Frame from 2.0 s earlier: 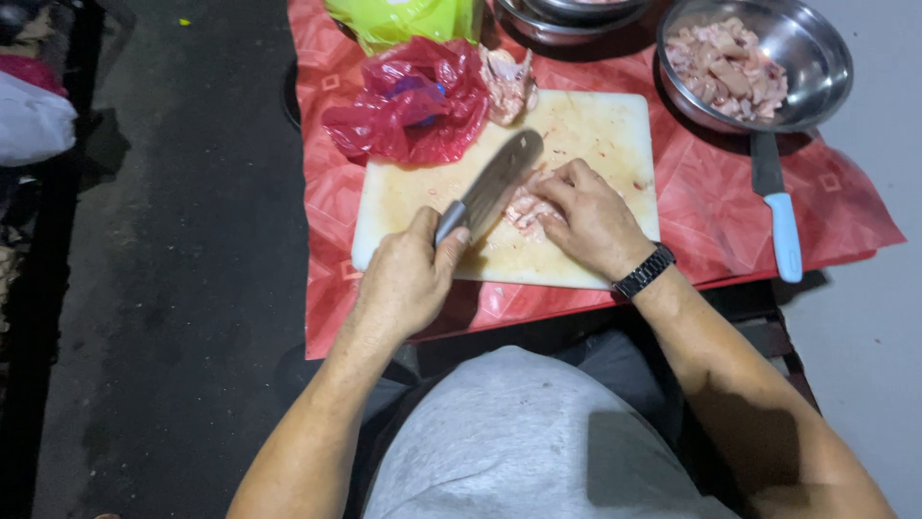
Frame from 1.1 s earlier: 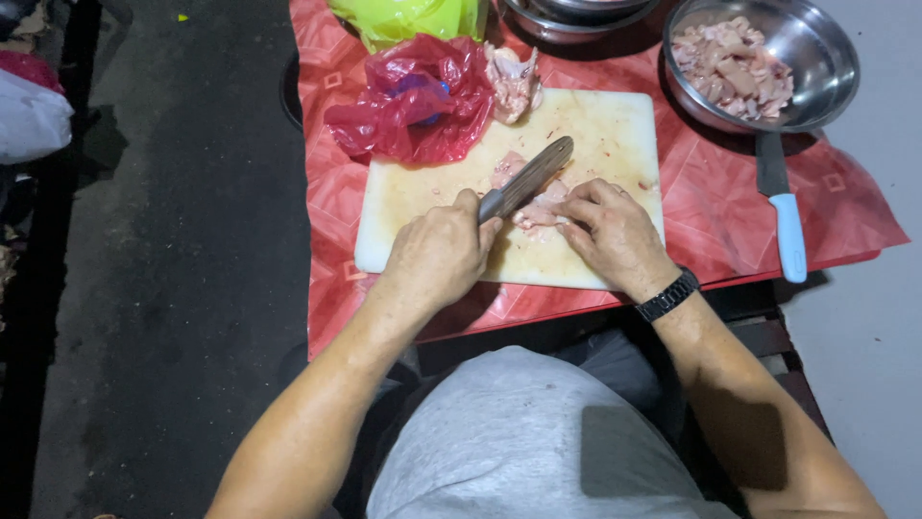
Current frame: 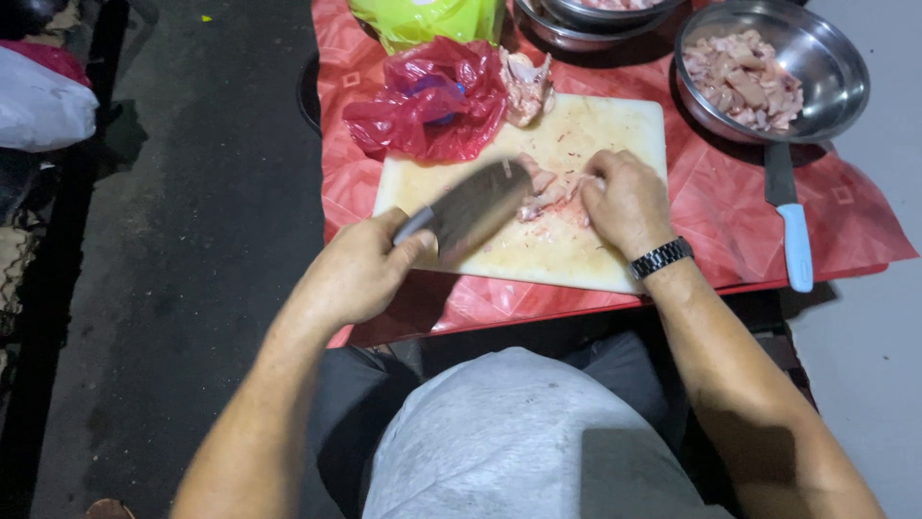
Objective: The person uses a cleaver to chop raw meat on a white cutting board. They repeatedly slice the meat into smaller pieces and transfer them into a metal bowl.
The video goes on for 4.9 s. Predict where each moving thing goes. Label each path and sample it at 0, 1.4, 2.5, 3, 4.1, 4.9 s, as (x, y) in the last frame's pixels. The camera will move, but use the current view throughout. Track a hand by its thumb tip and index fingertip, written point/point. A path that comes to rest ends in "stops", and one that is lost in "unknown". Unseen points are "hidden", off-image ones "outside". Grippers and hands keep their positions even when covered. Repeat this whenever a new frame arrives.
steel cleaver: (473, 209) (523, 154) (457, 105) (450, 103) (403, 87) (628, 83)
handful of chopped meat bits: (555, 192) (557, 201) (692, 134) (742, 81) hidden hidden
bony raw chicken piece: (526, 87) (526, 87) (526, 87) (526, 87) (580, 142) (594, 179)
left hand: (426, 237)/(412, 249) (498, 197)/(480, 197) (442, 162)/(440, 181) (435, 163)/(433, 181) (410, 163)/(413, 174) (576, 196)/(561, 165)
right hand: (585, 179)/(589, 176) (563, 220)/(562, 175) (713, 108)/(681, 109) (733, 86)/(745, 49) (579, 160)/(603, 138) (604, 196)/(609, 188)

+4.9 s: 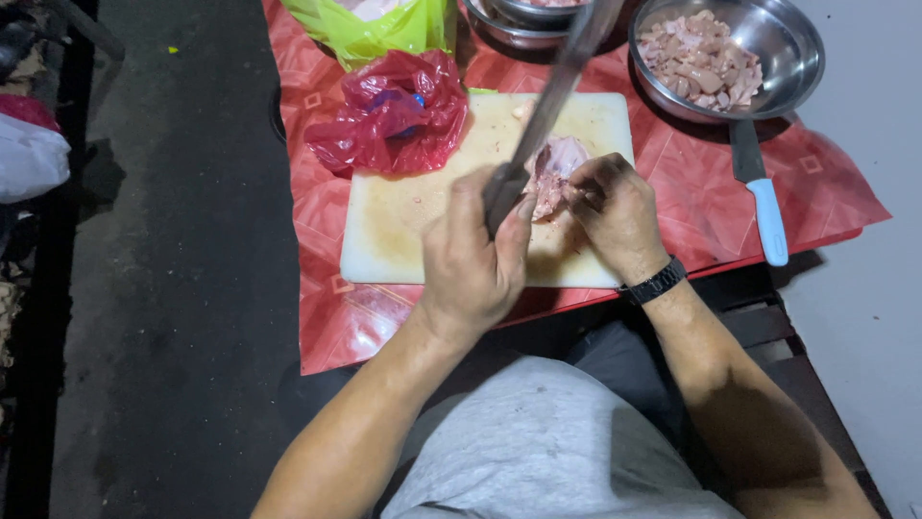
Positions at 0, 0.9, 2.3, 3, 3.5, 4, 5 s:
steel cleaver: (562, 84) (563, 158) (538, 183) (479, 221) (547, 189) (593, 229) (492, 175)
bony raw chicken piece: (556, 176) (554, 166) (569, 180) (537, 165) stops
plump raw chicken piece: hidden hidden hidden (537, 127) (605, 196) (574, 216) (555, 115)
pale strip of chicken skin: hidden hidden hidden (575, 41) (638, 201) (659, 216) (562, 231)
left hand: (526, 201)/(508, 171) (539, 204)/(518, 198) (505, 223)/(486, 217) (448, 267)/(425, 272) (517, 240)/(506, 246) (553, 263)/(530, 253) (455, 226)/(440, 218)
right hand: (570, 191)/(574, 182) (548, 223)/(559, 191) (586, 220)/(580, 194) (569, 52)/(574, 32) (625, 210)/(635, 191) (661, 208)/(678, 191) (580, 230)/(578, 216)

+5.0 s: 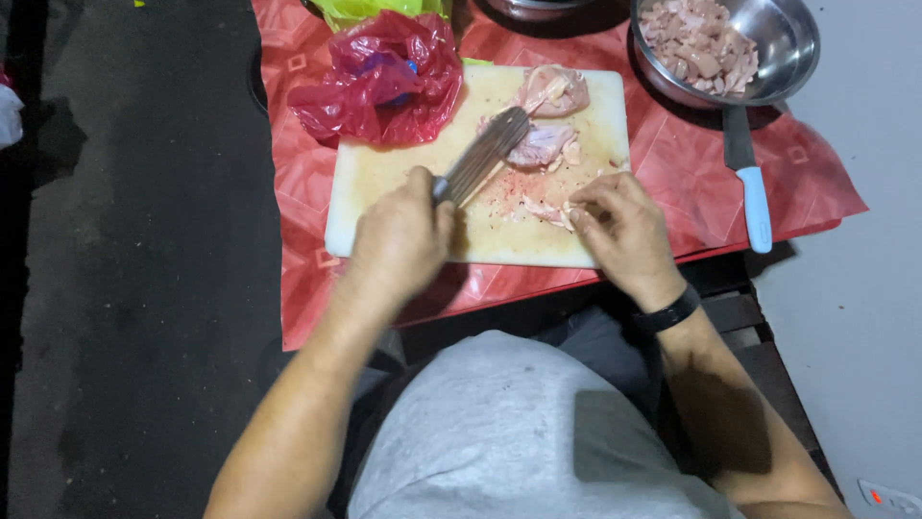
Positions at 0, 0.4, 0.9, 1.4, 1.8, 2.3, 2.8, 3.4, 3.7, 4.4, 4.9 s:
steel cleaver: (486, 154) (625, 133) (552, 189) (598, 192) (577, 194) (602, 170) (526, 135) (425, 118) stops
bony raw chicken piece: (539, 146) (539, 146) (539, 146) (539, 146) (539, 146) (539, 146) (539, 146) (539, 146) (539, 146) (508, 117) (509, 159)
pale strip of chicken skin: (555, 213) (614, 232) (569, 221) (577, 222) (559, 232) (578, 242) (586, 201) (648, 59) (691, 36) stops
left hand: (447, 206)/(431, 198) (565, 209)/(549, 195) (512, 230)/(492, 224) (530, 233)/(539, 228) (519, 235)/(519, 230) (556, 210)/(551, 207) (495, 187)/(480, 170) (414, 171)/(402, 188) (410, 172)/(403, 184) (408, 174)/(408, 194) (411, 174)/(409, 194)
right hand: (572, 214)/(570, 200) (599, 216)/(608, 210) (571, 236)/(576, 220) (799, 204)/(810, 186) (567, 225)/(567, 225) (558, 241)/(563, 234) (601, 194)/(596, 183) (622, 69)/(625, 58) (688, 50)/(691, 9) (528, 121)/(532, 110) (529, 151)/(533, 124)

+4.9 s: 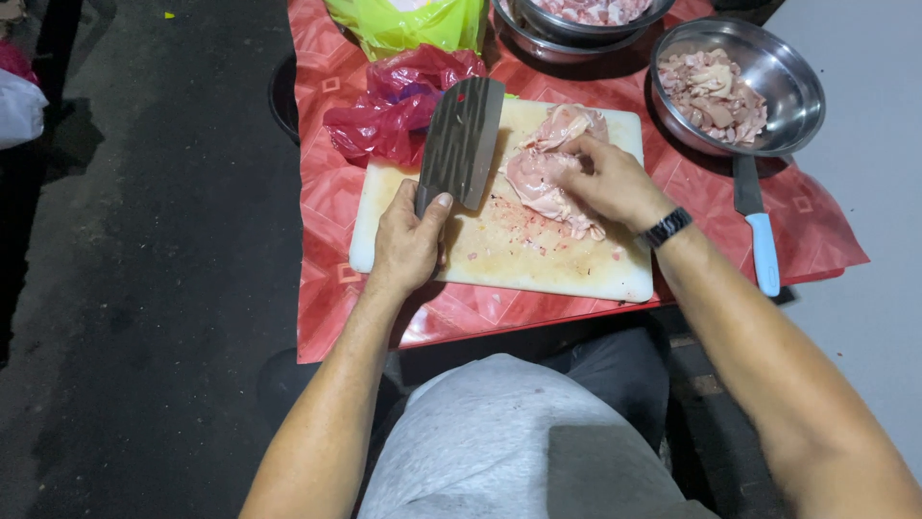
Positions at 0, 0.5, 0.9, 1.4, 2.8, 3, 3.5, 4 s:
steel cleaver: (460, 146) (462, 147) (499, 167) (561, 196) (634, 155) (591, 168) (513, 225) (525, 218)
bony raw chicken piece: (547, 187) (543, 175) (564, 200) (582, 220) (640, 195) (611, 206) (578, 187) (578, 187)
pink slice of chicken: hidden hidden hidden hidden hidden hidden (651, 193) (574, 246)
left hand: (448, 194)/(443, 213) (447, 195)/(442, 214) (461, 212)/(455, 221) (515, 222)/(497, 214) (598, 177)/(594, 176) (550, 186)/(543, 187) (474, 253)/(457, 244) (484, 268)/(469, 259)
right hand: (558, 180)/(561, 155) (560, 200)/(557, 169) (587, 220)/(578, 203) (588, 232)/(585, 217) (607, 230)/(605, 221) (601, 234)/(602, 221) (645, 199)/(643, 183) (606, 244)/(612, 216)

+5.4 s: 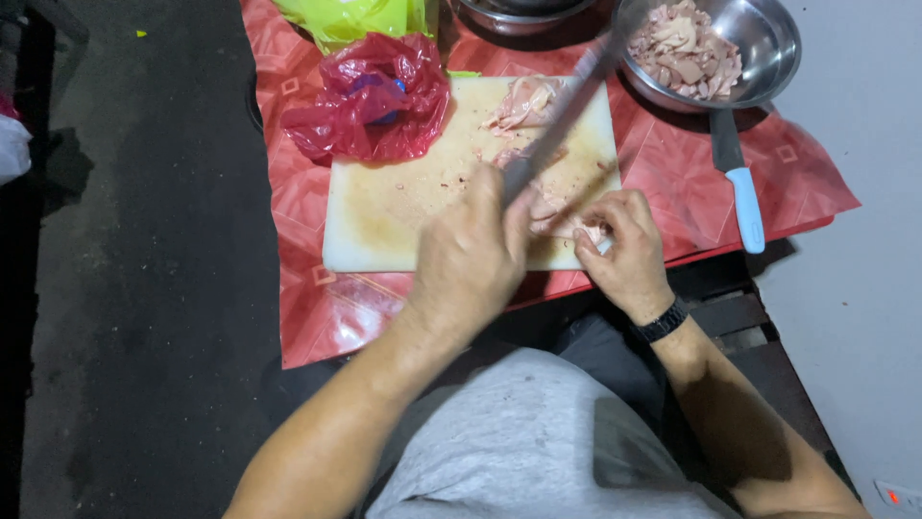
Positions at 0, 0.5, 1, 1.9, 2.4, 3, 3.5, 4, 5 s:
steel cleaver: (569, 101) (526, 223) (591, 126) (594, 184) (533, 168) (510, 166) (554, 79) (569, 101) (446, 200)
pink slice of chicken: (562, 219) (564, 227) (573, 226) (621, 211) (531, 214) (521, 210) (531, 206) (540, 217) (534, 200)
left hand: (529, 194)/(504, 196) (485, 258)/(460, 257) (542, 218)/(516, 215) (562, 218)/(537, 215) (492, 213)/(469, 212) (467, 202)/(446, 206) (494, 179)/(467, 176) (519, 193)/(490, 192) (397, 247)/(380, 258)
right hand: (577, 231)/(584, 216) (570, 231)/(573, 226) (606, 233)/(618, 216) (630, 216)/(629, 194) (553, 230)/(547, 217) (531, 230)/(519, 214) (567, 233)/(555, 227) (561, 238)/(554, 232) (574, 201)/(577, 184)

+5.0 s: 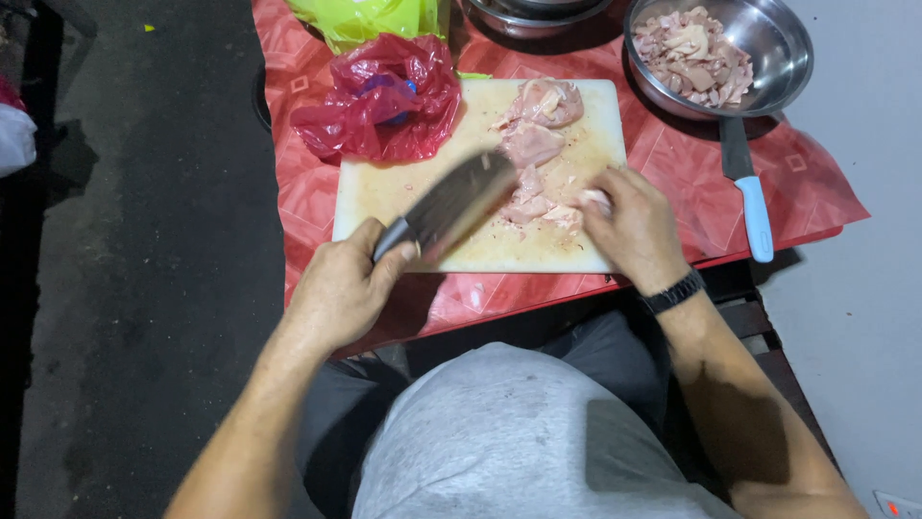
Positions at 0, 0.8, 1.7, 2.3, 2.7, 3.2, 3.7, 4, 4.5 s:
steel cleaver: (457, 203) (435, 144) (427, 142) (421, 140) (473, 127) (497, 119) (501, 64) (507, 143) (522, 100)
bony raw chicken piece: (533, 144) (533, 144) (533, 144) (480, 180) (488, 199) (510, 204) (513, 210) stops
pink slice of chicken: (542, 205) (564, 236) (710, 66) stops
left hand: (406, 249)/(389, 260) (396, 198)/(398, 215) (396, 195)/(388, 218) (385, 196)/(385, 214) (440, 205)/(422, 203) (465, 184)/(441, 187) (469, 161)/(439, 162) (483, 201)/(458, 200) (492, 181)/(466, 185)
right hand: (583, 206)/(586, 190) (560, 246)/(550, 228) (744, 41)/(745, 20) (529, 191)/(524, 166) (532, 218)/(528, 198) (534, 220)/(534, 199) (536, 221)/(539, 200) (533, 225)/(534, 215) (539, 237)/(541, 222)

